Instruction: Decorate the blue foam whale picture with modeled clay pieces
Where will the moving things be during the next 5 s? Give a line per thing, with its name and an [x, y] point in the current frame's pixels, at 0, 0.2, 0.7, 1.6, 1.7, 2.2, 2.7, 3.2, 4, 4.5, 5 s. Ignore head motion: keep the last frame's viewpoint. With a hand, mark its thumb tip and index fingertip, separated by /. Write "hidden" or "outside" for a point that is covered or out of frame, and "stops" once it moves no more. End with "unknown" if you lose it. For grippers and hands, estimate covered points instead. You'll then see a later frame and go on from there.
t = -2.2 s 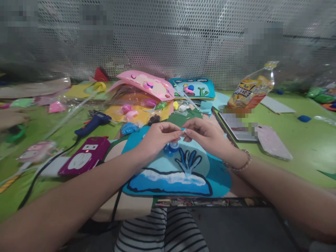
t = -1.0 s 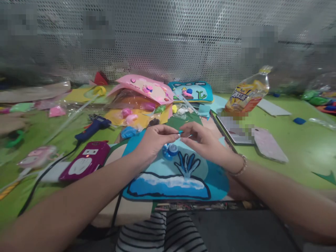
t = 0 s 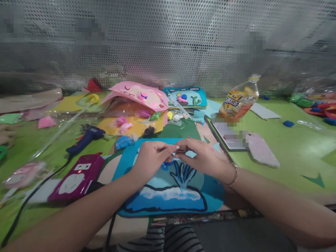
thin black clay strip: [176, 150] [176, 150] [176, 148] [177, 147] [178, 147] [178, 147] [181, 139] [178, 140] [179, 144] stops
left hand: [178, 146]/[174, 159] [177, 148]/[177, 152] [178, 147]/[178, 149] [180, 147]/[177, 146] [181, 148]/[177, 146] [181, 148]/[178, 147] [174, 140]/[172, 142] [176, 143]/[173, 144] [177, 144]/[176, 147] stops
right hand: [177, 155]/[175, 152] [178, 153]/[175, 150] [178, 151]/[175, 144] [180, 148]/[179, 149] [179, 149]/[179, 149] [179, 147]/[181, 148] [188, 133]/[188, 133] [184, 141]/[183, 141] [185, 142]/[184, 144] stops

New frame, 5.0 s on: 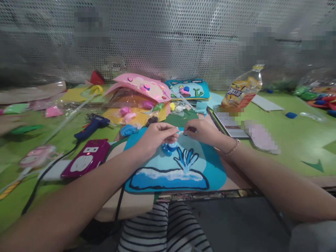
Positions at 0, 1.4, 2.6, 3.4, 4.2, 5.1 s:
right hand: [186, 132]/[186, 134] [186, 133]/[185, 135] [184, 131]/[183, 133] [184, 132]/[181, 133] [182, 131]/[177, 132] [182, 131]/[177, 132]

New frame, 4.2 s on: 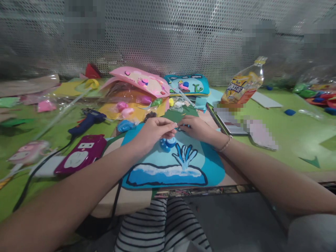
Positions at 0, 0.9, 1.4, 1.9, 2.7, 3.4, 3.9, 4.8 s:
right hand: [181, 127]/[176, 128] [181, 127]/[176, 128] [181, 127]/[176, 130] [181, 127]/[176, 130] [182, 128]/[178, 130] [184, 127]/[177, 128] [186, 127]/[179, 129] [187, 130]/[181, 132]

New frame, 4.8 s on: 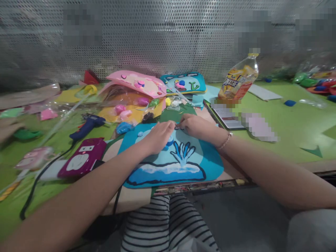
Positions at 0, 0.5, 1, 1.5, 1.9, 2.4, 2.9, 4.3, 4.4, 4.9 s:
clear bag of black clay: [149, 118] [149, 118] [149, 118] [149, 118] [149, 118] [149, 118] [150, 114] [163, 117] stops
left hand: [173, 122]/[178, 130] [173, 124]/[178, 129] [175, 122]/[177, 130] [174, 123]/[178, 131] [174, 124]/[178, 132] [174, 126]/[178, 130] [158, 123]/[161, 118] [157, 126]/[163, 118] [157, 127]/[164, 118] [159, 127]/[170, 108]
right hand: [185, 128]/[179, 131] [189, 129]/[183, 134] [188, 130]/[182, 134] [188, 129]/[185, 135] [189, 131]/[187, 135] [187, 130]/[184, 135] [187, 128]/[182, 132] [183, 118]/[174, 112] stops

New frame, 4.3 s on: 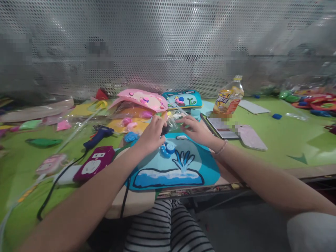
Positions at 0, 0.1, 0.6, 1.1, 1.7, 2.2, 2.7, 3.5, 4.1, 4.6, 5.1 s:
clear bag of black clay: [166, 128] [166, 129] [168, 129] [173, 132] [175, 133] [174, 133] [172, 132] [172, 134] [170, 135] [151, 121] [154, 124]
small pinch of black clay: hidden hidden hidden hidden hidden hidden hidden hidden hidden [180, 119] [180, 128]
left hand: [161, 136]/[166, 129] [161, 136]/[167, 129] [162, 136]/[171, 120] [166, 138]/[175, 123] [173, 139]/[179, 126] [174, 139]/[179, 126] [173, 136]/[177, 124] [174, 134]/[177, 126] [176, 136]/[178, 129] [155, 120]/[154, 118] [163, 126]/[156, 112]
right hand: [183, 129]/[175, 124] [183, 129]/[175, 125] [184, 128]/[176, 124] [182, 129]/[176, 132] [181, 134]/[182, 135] [179, 133]/[180, 135] [181, 127]/[180, 128] [181, 126]/[181, 128] [175, 133]/[178, 135] [182, 122]/[179, 119] [178, 128]/[182, 128]

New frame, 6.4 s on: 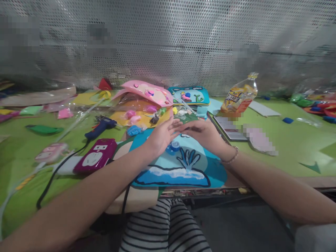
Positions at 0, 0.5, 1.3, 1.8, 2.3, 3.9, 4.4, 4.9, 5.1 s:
left hand: [173, 117]/[180, 121] [159, 112]/[182, 119] [161, 114]/[183, 121] [169, 121]/[192, 132] [162, 113]/[186, 121] [167, 118]/[189, 128] [169, 123]/[191, 126] unknown
right hand: [182, 133]/[180, 131] [175, 149]/[159, 142] [180, 168]/[161, 146] [179, 168]/[161, 150] [180, 166]/[163, 144] [176, 171]/[158, 147] [172, 173]/[156, 145] [173, 173]/[157, 143] [175, 165]/[160, 136]

